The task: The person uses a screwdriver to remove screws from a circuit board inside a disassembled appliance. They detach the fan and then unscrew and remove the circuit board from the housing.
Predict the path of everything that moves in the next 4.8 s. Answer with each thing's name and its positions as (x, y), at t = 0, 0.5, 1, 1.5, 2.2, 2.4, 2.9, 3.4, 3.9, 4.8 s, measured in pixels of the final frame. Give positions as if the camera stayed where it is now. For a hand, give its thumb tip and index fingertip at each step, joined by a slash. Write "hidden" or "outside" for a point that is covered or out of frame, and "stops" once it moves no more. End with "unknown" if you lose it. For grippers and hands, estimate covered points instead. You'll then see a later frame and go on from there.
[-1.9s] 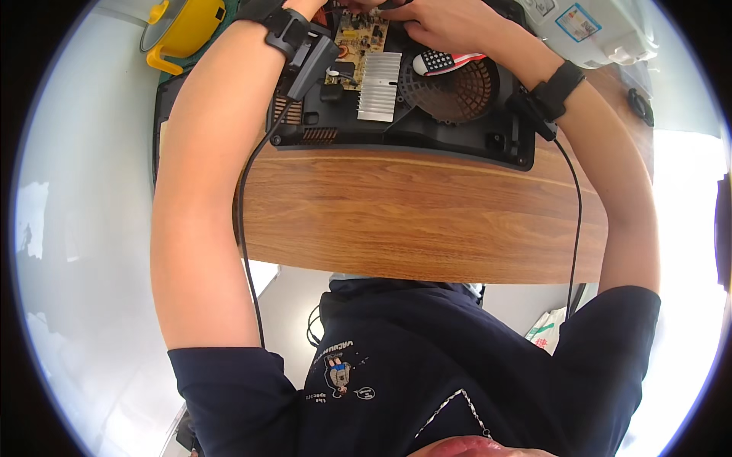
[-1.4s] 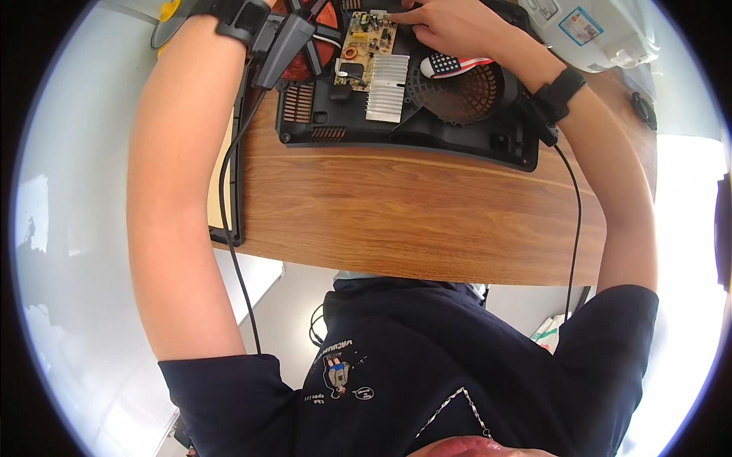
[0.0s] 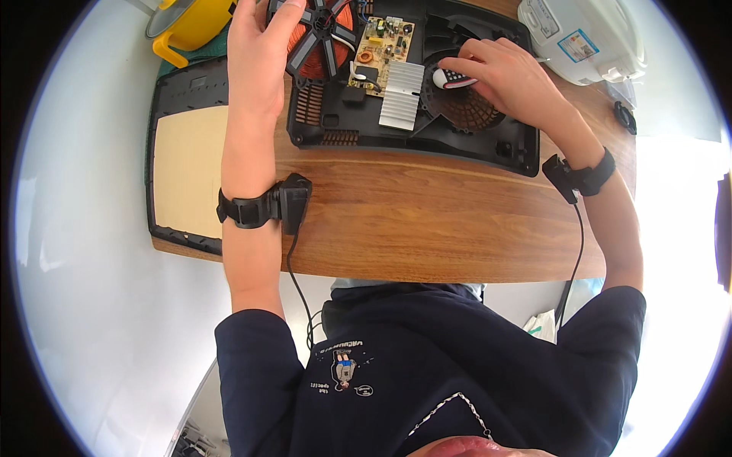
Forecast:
stars-and-stripes handled screwdriver: (455, 78) (422, 1) (390, 26) (390, 31) (381, 29) (381, 32) (376, 35) (376, 37) (348, 59) (366, 35)
copper induction coil in black frame: (319, 30) (322, 29) (324, 46) (329, 48) (327, 46) (330, 46) (330, 51) (329, 57) (319, 70) (332, 50)
left hand: outside outside outside outside outside (318, 2)/outside (325, 1)/outside outside outside outside

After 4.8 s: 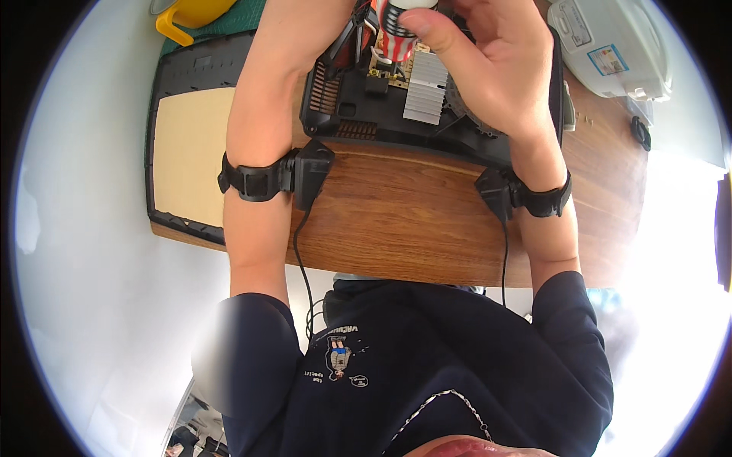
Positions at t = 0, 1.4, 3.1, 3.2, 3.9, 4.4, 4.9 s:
stars-and-stripes handled screwdriver: (399, 23) (402, 23) (424, 18) (416, 17) stops
right hand: (398, 34)/outside (403, 14)/outside (417, 24)/outside (411, 26)/outside (416, 26)/outside (410, 29)/outside (409, 27)/outside

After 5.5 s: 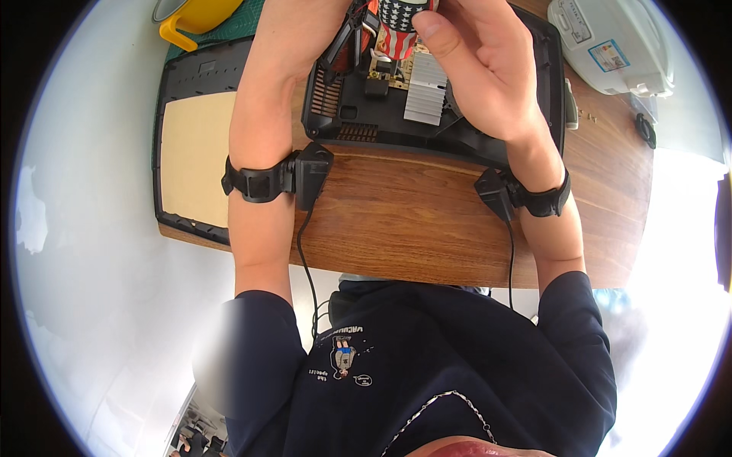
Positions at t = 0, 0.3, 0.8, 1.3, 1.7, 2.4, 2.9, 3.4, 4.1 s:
stars-and-stripes handled screwdriver: (401, 21) (403, 21) (411, 22) (424, 17) (432, 17) (440, 13) (448, 11) (467, 0) (449, 34)
copper induction coil in black frame: (351, 32) (351, 32) (350, 33) (350, 31) (343, 28) (340, 4) stops
left hand: outside outside outside outside outside (383, 54)/(373, 38) (393, 70)/(384, 47) (394, 59)/(387, 39) (401, 48)/(402, 28)
right hand: (419, 22)/outside (405, 30)/outside (434, 15)/outside (455, 5)/outside (464, 1)/outside outside outside outside (426, 31)/(423, 23)

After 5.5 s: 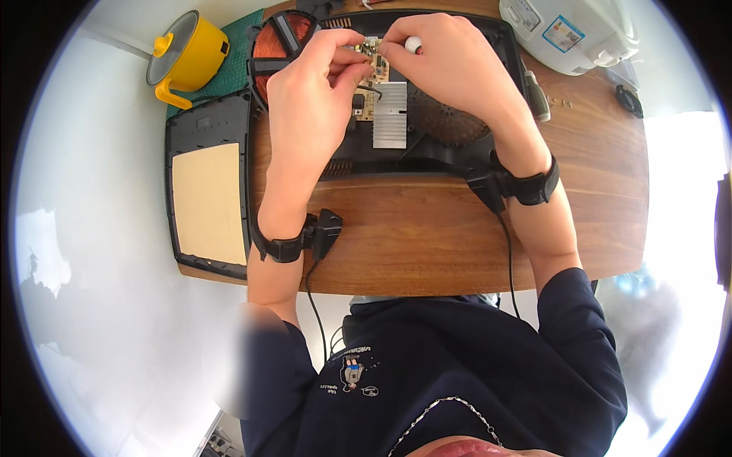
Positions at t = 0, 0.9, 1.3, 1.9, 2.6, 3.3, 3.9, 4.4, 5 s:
stars-and-stripes handled screwdriver: (414, 47) (448, 75) (540, 91) (576, 116) (558, 96) (489, 40) (331, 55) (302, 76) (298, 84)
copper induction coil in black frame: (288, 55) (288, 55) (288, 55) (288, 55) (288, 55) (300, 83) (310, 77) (314, 92) (309, 102)
small metal screw: (373, 55) (375, 56) (482, 36) (561, 104) (562, 102) hidden hidden hidden hidden
left hand: (360, 65)/(358, 38) (368, 61)/(372, 29) (389, 71)/(398, 45) (410, 80)/(422, 67) (397, 69)/(407, 60) (271, 40)/(232, 13) (280, 44)/(270, 11) (305, 37)/(287, 11) (306, 46)/(276, 3)
right hand: (384, 51)/(390, 49) (382, 62)/(387, 63) (498, 31)/(496, 41) (565, 107)/(568, 104) (567, 110)/(570, 104) (514, 21)/outside (328, 48)/(313, 27) (278, 77)/(261, 36) (286, 92)/(269, 56)

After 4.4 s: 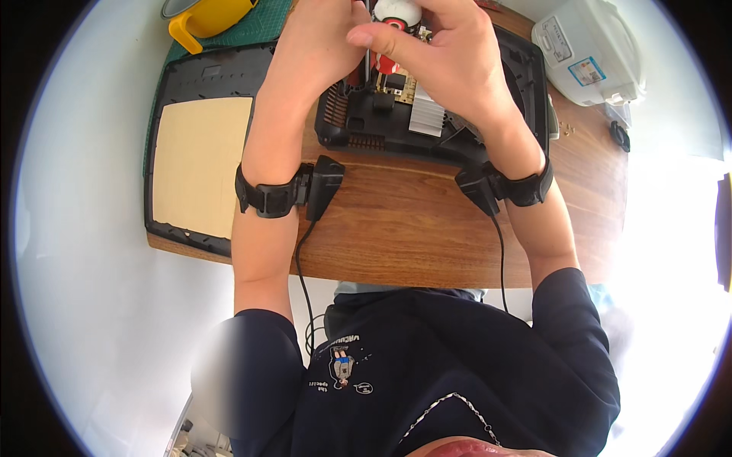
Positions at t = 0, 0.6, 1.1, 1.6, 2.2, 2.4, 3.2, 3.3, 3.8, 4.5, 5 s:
copper induction coil in black frame: (364, 59) (358, 67) (360, 34) (358, 43) (355, 33) (357, 37) (359, 32) (356, 30) (358, 33) (356, 31) (360, 41)
left hand: (382, 2)/outside (380, 10)/outside (376, 7)/outside (370, 2)/outside outside outside outside outside outside outside outside
right hand: (364, 26)/outside (370, 44)/(364, 2) (384, 39)/outside (365, 41)/outside (366, 35)/outside (371, 26)/outside (381, 15)/outside (387, 3)/outside (377, 15)/outside (400, 17)/outside (377, 30)/outside

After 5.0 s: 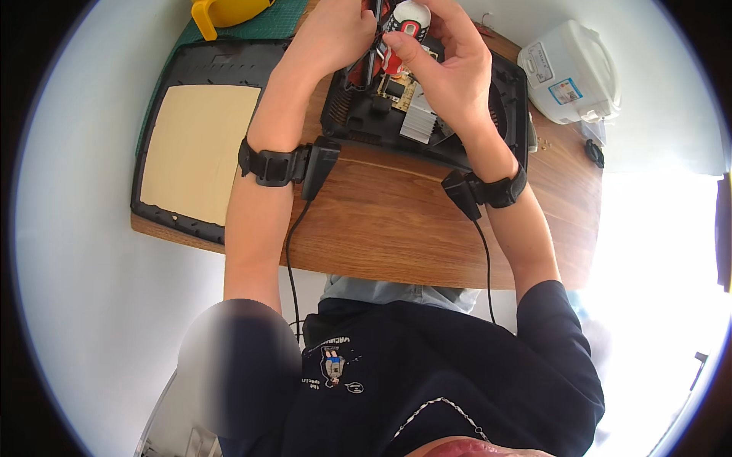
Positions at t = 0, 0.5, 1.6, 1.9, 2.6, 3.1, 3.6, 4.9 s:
right hand: (392, 37)/outside (395, 41)/(403, 3) (397, 28)/outside (414, 28)/outside (405, 20)/outside (396, 29)/outside (394, 22)/outside (412, 19)/outside

